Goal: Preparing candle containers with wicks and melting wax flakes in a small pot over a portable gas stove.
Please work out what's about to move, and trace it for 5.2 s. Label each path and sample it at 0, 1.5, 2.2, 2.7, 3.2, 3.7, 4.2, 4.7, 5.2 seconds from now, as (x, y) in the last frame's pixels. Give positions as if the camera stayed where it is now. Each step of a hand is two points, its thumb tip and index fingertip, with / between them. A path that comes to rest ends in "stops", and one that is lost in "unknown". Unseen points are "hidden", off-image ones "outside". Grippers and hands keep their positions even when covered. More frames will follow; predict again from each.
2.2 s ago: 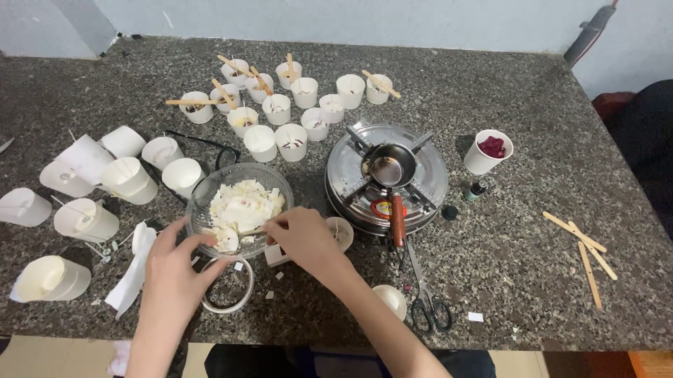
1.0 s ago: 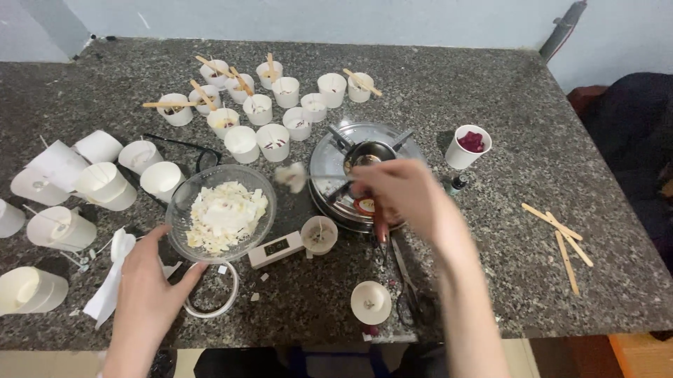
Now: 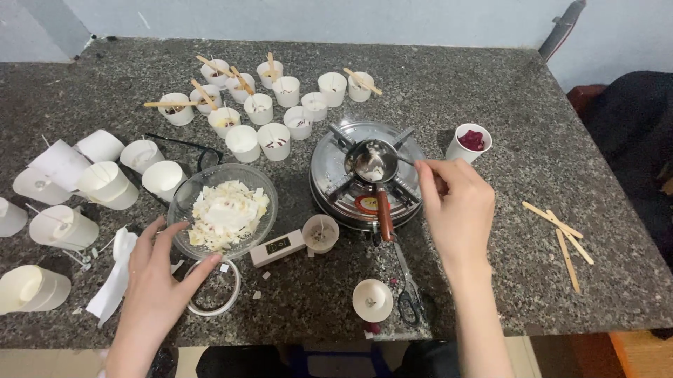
small metal pot with wooden handle: (374, 167) (374, 167) (374, 167) (374, 167) (374, 167) (374, 167) (380, 163) (370, 138) (372, 141)
metal spoon: (395, 158) (246, 181) (235, 168) (316, 143) (404, 151) (400, 173) (404, 174) (396, 145) (397, 144)
left hand: (217, 254)/(187, 224) (190, 216)/(198, 192) (185, 214)/(203, 181) (263, 188)/(284, 158) (356, 173)/(370, 155) (414, 224)/(379, 213) (385, 218)/(363, 202) (348, 178)/(338, 180) (352, 172)/(337, 177)
right hand: (421, 166)/(420, 168) (258, 166)/(271, 187) (250, 160)/(257, 172) (340, 137)/(343, 149) (419, 150)/(413, 159) (418, 175)/(417, 177) (424, 180)/(423, 182) (425, 139)/(419, 137) (424, 137)/(411, 134)

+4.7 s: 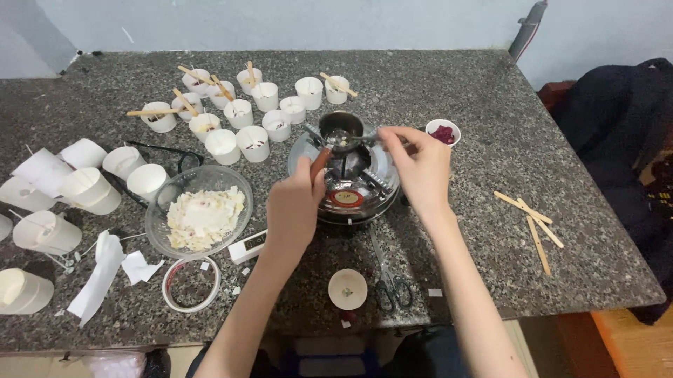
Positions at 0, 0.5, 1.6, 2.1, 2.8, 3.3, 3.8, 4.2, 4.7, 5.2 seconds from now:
right hand: (387, 131)/(381, 129) (385, 129)/(374, 127) (392, 121)/(381, 134) (389, 117)/(373, 123) (377, 134)/(370, 138) (392, 124)/(376, 131) (384, 128)/(370, 134) (382, 129)/(371, 134) (389, 124)/(375, 133) (368, 141)/(364, 141)

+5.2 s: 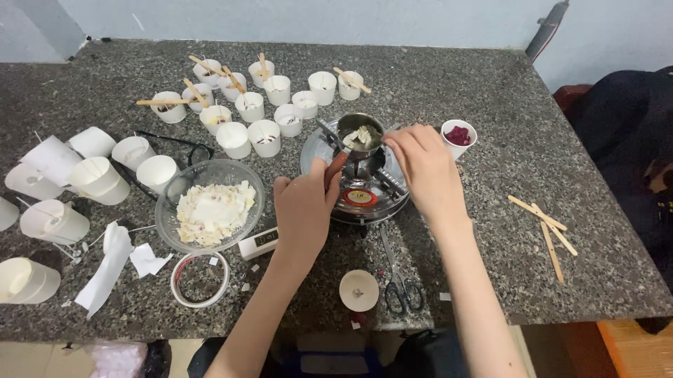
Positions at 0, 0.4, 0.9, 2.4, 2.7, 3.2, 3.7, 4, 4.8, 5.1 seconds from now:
metal spoon: (376, 138) (381, 143) (387, 133) (372, 138) (383, 132) (384, 135) (386, 144) (384, 132) (383, 140) (389, 152)
right hand: (387, 141)/(383, 140) (409, 126)/(389, 137) (420, 122)/(400, 129) (393, 132)/(380, 138) (408, 128)/(393, 135) (410, 126)/(398, 140) (418, 117)/(400, 134) (415, 121)/(396, 129) (407, 128)/(394, 139) (416, 127)/(398, 146)

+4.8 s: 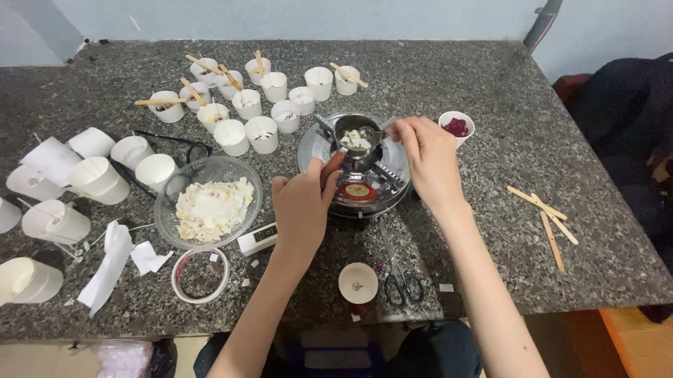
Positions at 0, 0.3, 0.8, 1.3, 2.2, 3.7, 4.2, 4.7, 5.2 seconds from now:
metal spoon: (377, 131) (384, 144) (371, 132) (368, 132) (363, 147) stops
right hand: (401, 119)/(388, 131) (410, 118)/(393, 138) (395, 121)/(381, 131) (387, 125)/(378, 133) (380, 146)/(374, 153) (383, 141)/(376, 143) (380, 144)/(371, 145) (381, 144)/(373, 147) (383, 144)/(376, 149)

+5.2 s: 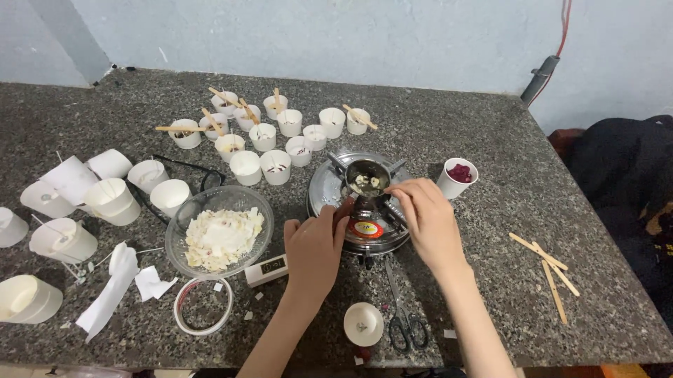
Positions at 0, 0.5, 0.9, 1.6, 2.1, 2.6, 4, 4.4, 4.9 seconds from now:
metal spoon: (377, 190) (376, 180) (386, 182) (388, 177) (381, 176) (386, 181) (377, 185) (377, 187) (384, 182)
right hand: (396, 190)/(388, 193) (397, 182)/(387, 183) (405, 169)/(398, 179) (417, 162)/(405, 172) (400, 172)/(388, 174) (411, 171)/(395, 178) (393, 181)/(385, 184) (396, 181)/(388, 185) (403, 179)/(393, 181)

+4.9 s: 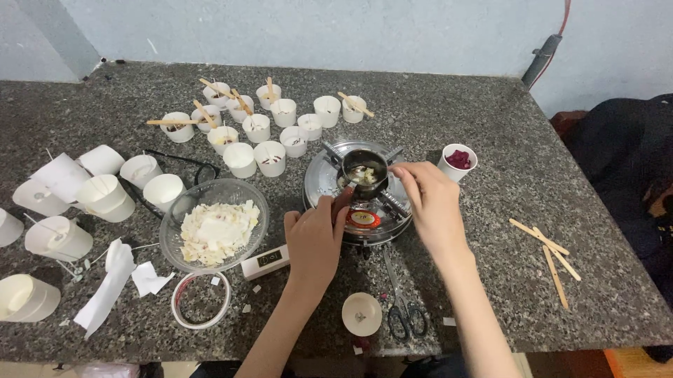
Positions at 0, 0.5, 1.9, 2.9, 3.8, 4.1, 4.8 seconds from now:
right hand: (399, 167)/(390, 170) (404, 160)/(391, 158) (410, 166)/(394, 175) (415, 158)/(394, 165) (410, 143)/(398, 164) (395, 139)/(387, 156) (402, 149)/(388, 168)

